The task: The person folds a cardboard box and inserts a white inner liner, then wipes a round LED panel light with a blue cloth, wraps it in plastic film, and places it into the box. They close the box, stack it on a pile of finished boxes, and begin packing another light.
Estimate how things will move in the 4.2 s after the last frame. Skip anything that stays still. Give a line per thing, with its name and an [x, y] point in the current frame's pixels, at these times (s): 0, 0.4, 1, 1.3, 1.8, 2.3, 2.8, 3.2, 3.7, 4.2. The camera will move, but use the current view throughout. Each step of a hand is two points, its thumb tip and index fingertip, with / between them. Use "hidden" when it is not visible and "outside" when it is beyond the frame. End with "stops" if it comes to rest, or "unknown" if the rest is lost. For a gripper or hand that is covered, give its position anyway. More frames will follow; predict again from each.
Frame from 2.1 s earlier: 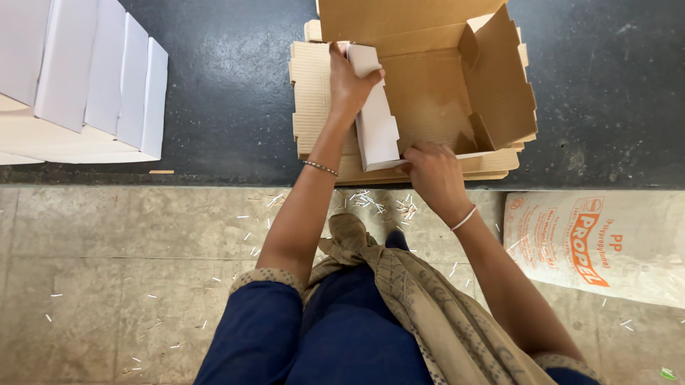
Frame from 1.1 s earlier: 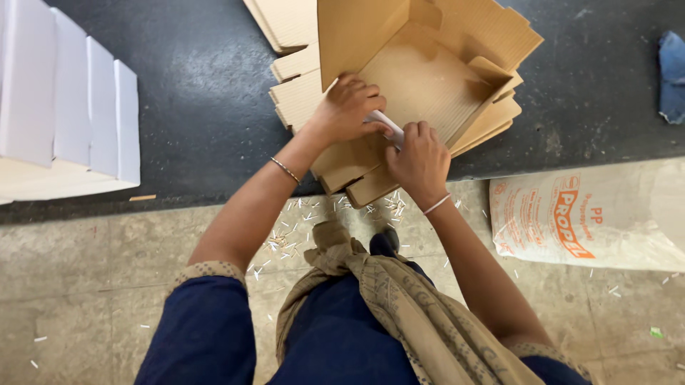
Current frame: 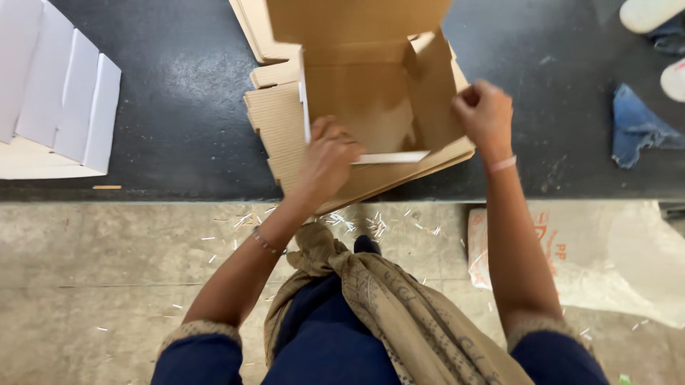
brown and white cardboard box: [366, 91] [378, 86] [362, 79] [355, 76] [357, 69] [356, 72] [343, 85] [330, 87] [326, 96] [326, 96]
round LED panel light: hidden hidden hidden hidden hidden hidden outside outside outside [516, 64]
left hand: [349, 155]/[357, 150] [355, 139]/[343, 125] [376, 147]/[366, 146] [359, 131]/[341, 119] [372, 131]/[365, 127] [388, 129]/[365, 136] [409, 172]/[402, 121] [389, 158]/[401, 141] [447, 172]/[446, 141] [420, 172]/[444, 148]
right hand: [453, 101]/[461, 100] [452, 131]/[454, 109] [425, 101]/[407, 106] [411, 90]/[386, 92] [403, 108]/[382, 98] [386, 131]/[392, 114] [412, 78]/[412, 53] [442, 13]/[443, 2] outside [510, 107]/[505, 111]

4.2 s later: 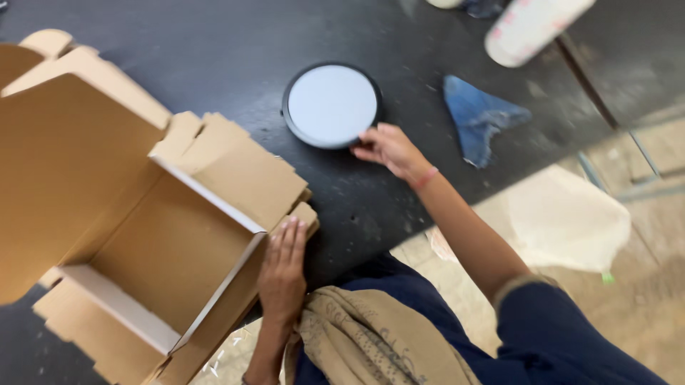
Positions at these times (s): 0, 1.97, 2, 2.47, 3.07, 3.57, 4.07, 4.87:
round LED panel light: [332, 105] [365, 159] [365, 159] [365, 159] [365, 159] [357, 152] [366, 157] [372, 157]
blue denim cloth: [479, 115] hidden hidden [543, 67] [518, 8] outside [394, 142] [391, 138]
white bottle with red label: [532, 26] [484, 25] [484, 17] outside [490, 19] [499, 14] [495, 28] [495, 28]
right hand: [361, 131]/[360, 135] outside outside [559, 31]/[544, 22] outside outside [397, 139]/[391, 127] [394, 137]/[379, 117]

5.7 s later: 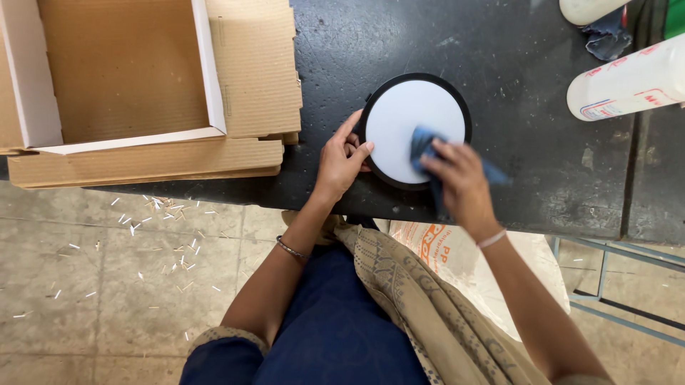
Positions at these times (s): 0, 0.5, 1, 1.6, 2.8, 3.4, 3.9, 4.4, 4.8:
blue denim cloth: [441, 160] [432, 161] [432, 157] [389, 112] [447, 181] [453, 108] [431, 175] [386, 101] [420, 183]
left hand: [371, 146]/[361, 111] [369, 148]/[360, 112] [370, 149]/[360, 113] [370, 151]/[345, 114] [381, 148]/[359, 107] [379, 149]/[358, 109] stops
right hand: [446, 171]/[424, 154] [431, 164]/[420, 148] [434, 158]/[421, 147] [379, 128]/[364, 116] [453, 180]/[442, 163] [460, 116]/[446, 102] [439, 183]/[435, 167] [391, 111]/[376, 96] [430, 187]/[411, 175]

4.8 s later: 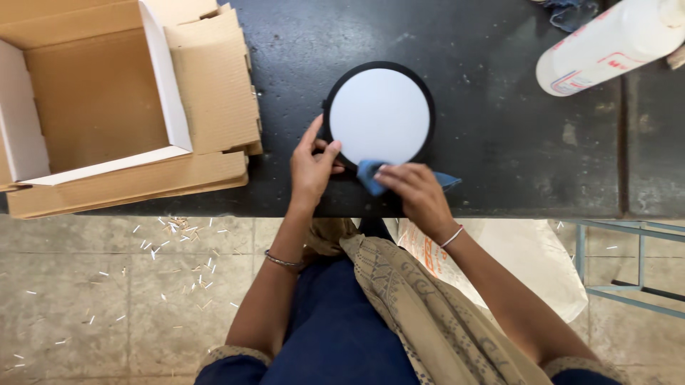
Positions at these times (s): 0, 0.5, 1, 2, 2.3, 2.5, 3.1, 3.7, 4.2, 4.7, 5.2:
blue denim cloth: [391, 178] [478, 93] [494, 127] stops
clear plastic bag: hidden hidden hidden hidden hidden hidden [488, 272] [324, 331] [338, 329] [329, 369] [344, 284]
left hand: [338, 145]/[323, 116] [322, 136]/[309, 116] [343, 84]/[337, 73] [437, 212]/[453, 187] unknown
right hand: [402, 180]/[378, 170] [486, 83]/[481, 62] [440, 265]/[437, 252] [439, 257]/[439, 258] [430, 255]/[434, 258] [440, 254]/[438, 257] [489, 293]/[497, 292] [359, 335]/[336, 321] [341, 334]/[333, 320] [303, 319]/[324, 295] [336, 290]/[362, 250]

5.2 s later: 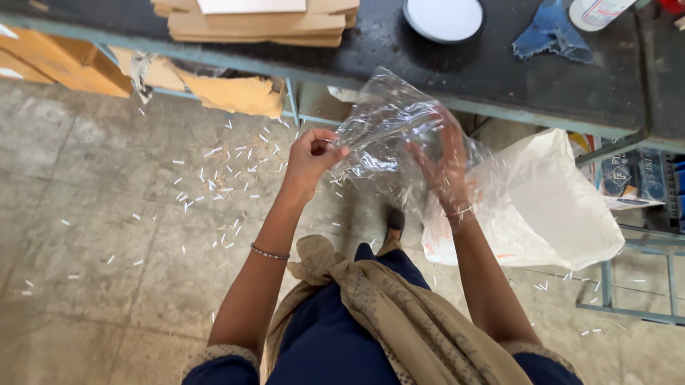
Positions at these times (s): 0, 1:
clear plastic bag: [412, 144] outside
left hand: [346, 148]/[337, 137] outside
right hand: [405, 147]/[436, 104] [472, 37]/[464, 21]

